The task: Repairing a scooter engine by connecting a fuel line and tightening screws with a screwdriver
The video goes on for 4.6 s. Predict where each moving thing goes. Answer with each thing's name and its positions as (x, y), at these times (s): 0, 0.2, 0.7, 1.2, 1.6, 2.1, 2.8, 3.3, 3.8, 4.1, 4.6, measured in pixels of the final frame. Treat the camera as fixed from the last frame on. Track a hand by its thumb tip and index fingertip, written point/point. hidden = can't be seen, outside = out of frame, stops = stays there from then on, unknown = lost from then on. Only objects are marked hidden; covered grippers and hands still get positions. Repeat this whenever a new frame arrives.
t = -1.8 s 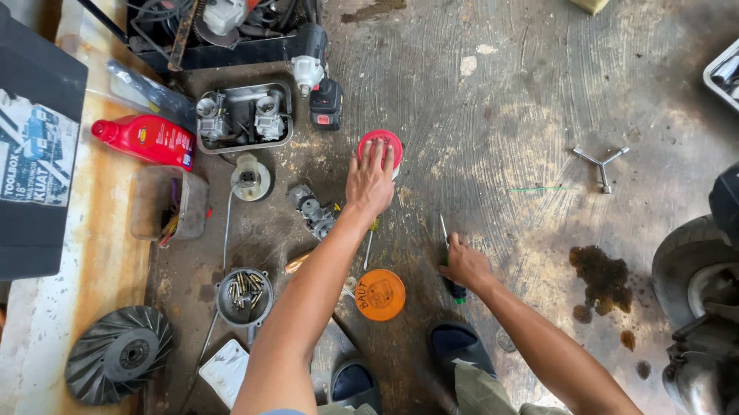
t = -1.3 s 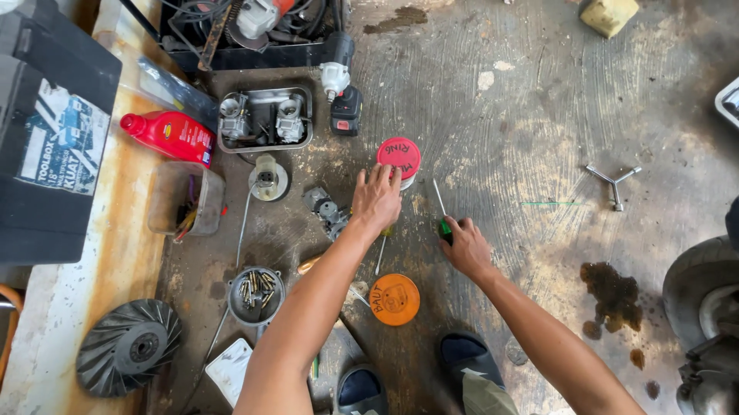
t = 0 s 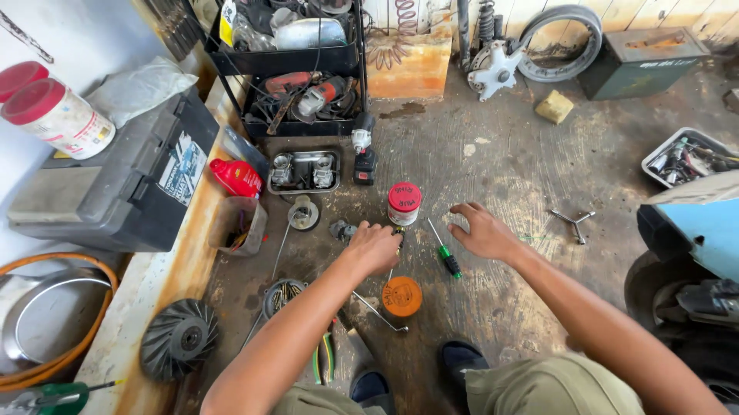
left hand: (395, 258)/(393, 241) (399, 268)/(400, 245) (541, 273)/(547, 251) outside outside outside outside outside outside outside outside
right hand: (452, 227)/(452, 210) (449, 234)/(445, 215) (591, 281)/(580, 254) outside outside outside outside outside outside outside outside

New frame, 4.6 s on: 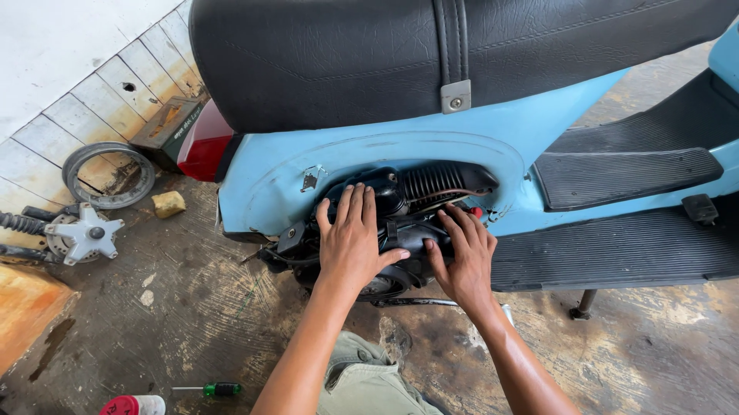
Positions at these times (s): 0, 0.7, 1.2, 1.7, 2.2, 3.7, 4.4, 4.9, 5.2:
left hand: (403, 254)/(369, 192) (377, 199)/(367, 182) (370, 203)/(365, 184) (247, 272)/(255, 259) outside outside outside outside outside
right hand: (425, 240)/(437, 211) (423, 241)/(435, 211) (423, 242)/(435, 212) (367, 265)/(364, 245) outside/(120, 411) outside outside outside outside

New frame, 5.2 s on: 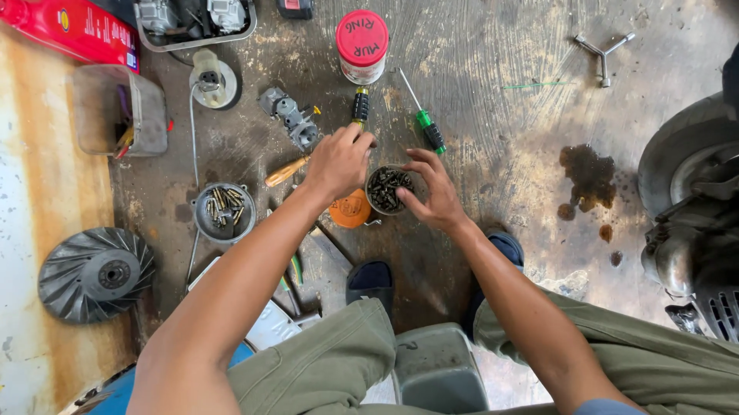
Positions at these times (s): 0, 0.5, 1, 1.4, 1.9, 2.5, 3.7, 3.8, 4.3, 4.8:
green and black screwdriver: (428, 126) (428, 126) (428, 126) (428, 126) (428, 126) (428, 126) (428, 126) (428, 126) (428, 126) (462, 120)
left hand: (366, 152)/(367, 143) (365, 148)/(367, 146) (375, 150)/(373, 149) (396, 158)/(399, 149) (375, 154)/(393, 148) (378, 165)/(387, 151) (376, 159)/(380, 149) (371, 154)/(375, 147) (328, 143)/(331, 144) (412, 119)/(421, 109)
right hand: (398, 190)/(400, 166) (397, 191)/(399, 178) (413, 157)/(410, 149) (405, 155)/(409, 146) (404, 175)/(405, 171) (401, 193)/(397, 175) (416, 150)/(409, 145) (412, 147)/(404, 141) (434, 116)/(437, 111) (464, 135)/(474, 109)

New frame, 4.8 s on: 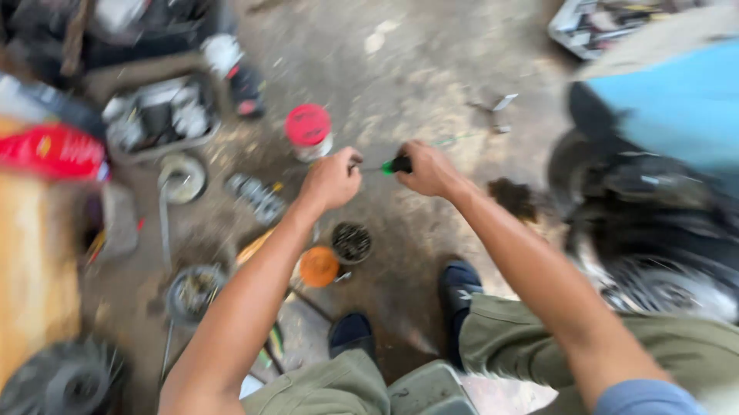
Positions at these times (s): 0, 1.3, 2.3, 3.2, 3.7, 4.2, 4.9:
green and black screwdriver: (395, 166) hidden hidden outside outside outside outside
left hand: (354, 172)/(360, 164) outside outside outside outside outside outside
right hand: (399, 177)/(403, 156) outside outside outside outside outside outside

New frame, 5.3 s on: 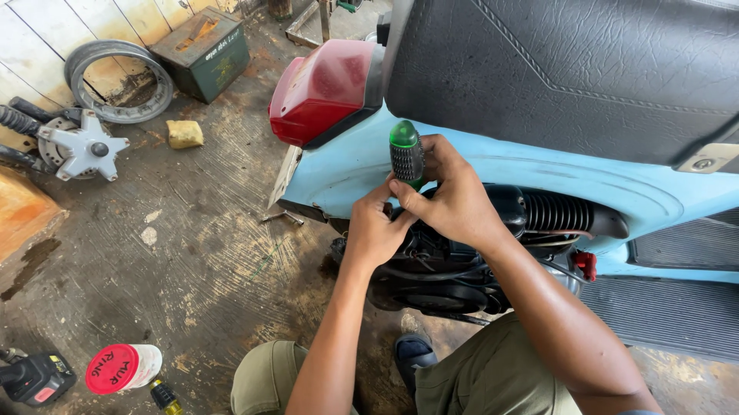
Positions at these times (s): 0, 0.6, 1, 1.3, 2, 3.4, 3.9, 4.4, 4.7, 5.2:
green and black screwdriver: (405, 156) (415, 152) (411, 151) (413, 151) (416, 149) (418, 149) (412, 146) (409, 139) (415, 136) (461, 120)
left hand: (420, 200)/(412, 185) (413, 198)/(411, 201) (420, 198)/(410, 196) (415, 203)/(410, 201) (413, 206)/(415, 203) (416, 214)/(418, 207) (415, 214)/(412, 208) (413, 212)/(410, 207) stops
right hand: (395, 187)/(402, 153) (395, 181)/(400, 148) (398, 183)/(403, 150) (398, 179)/(403, 148) (401, 180)/(406, 146) (398, 177)/(405, 160) (396, 178)/(406, 157) (400, 167)/(403, 138) (415, 163)/(412, 116) (449, 150)/(457, 101)

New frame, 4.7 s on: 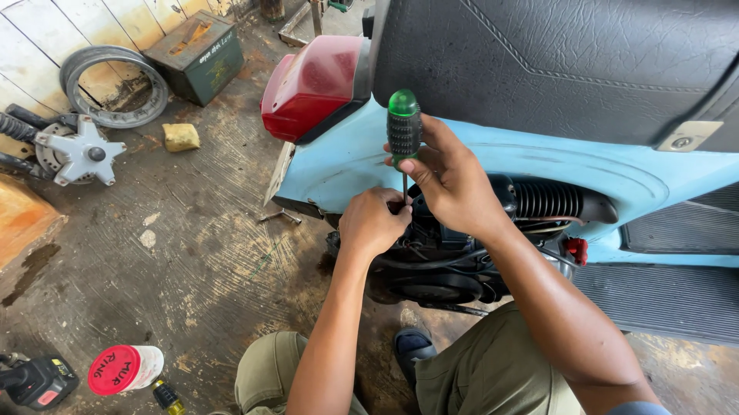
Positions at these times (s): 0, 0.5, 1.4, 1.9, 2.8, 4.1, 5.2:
green and black screwdriver: (404, 134) (447, 116) (432, 175) (455, 167) (450, 161) (465, 169) (459, 175)
left hand: (406, 211)/(403, 204) (404, 209)/(400, 205) (408, 182)/(409, 180) (394, 180)/(415, 168) (392, 191)/(395, 178) (416, 200)/(416, 187) (415, 204)/(412, 192)
right hand: (405, 161)/(400, 114) (437, 147)/(443, 98) (419, 202)/(422, 178) (441, 193)/(444, 168) (432, 186)/(437, 168) (435, 201)/(434, 187) (432, 204)/(430, 190)

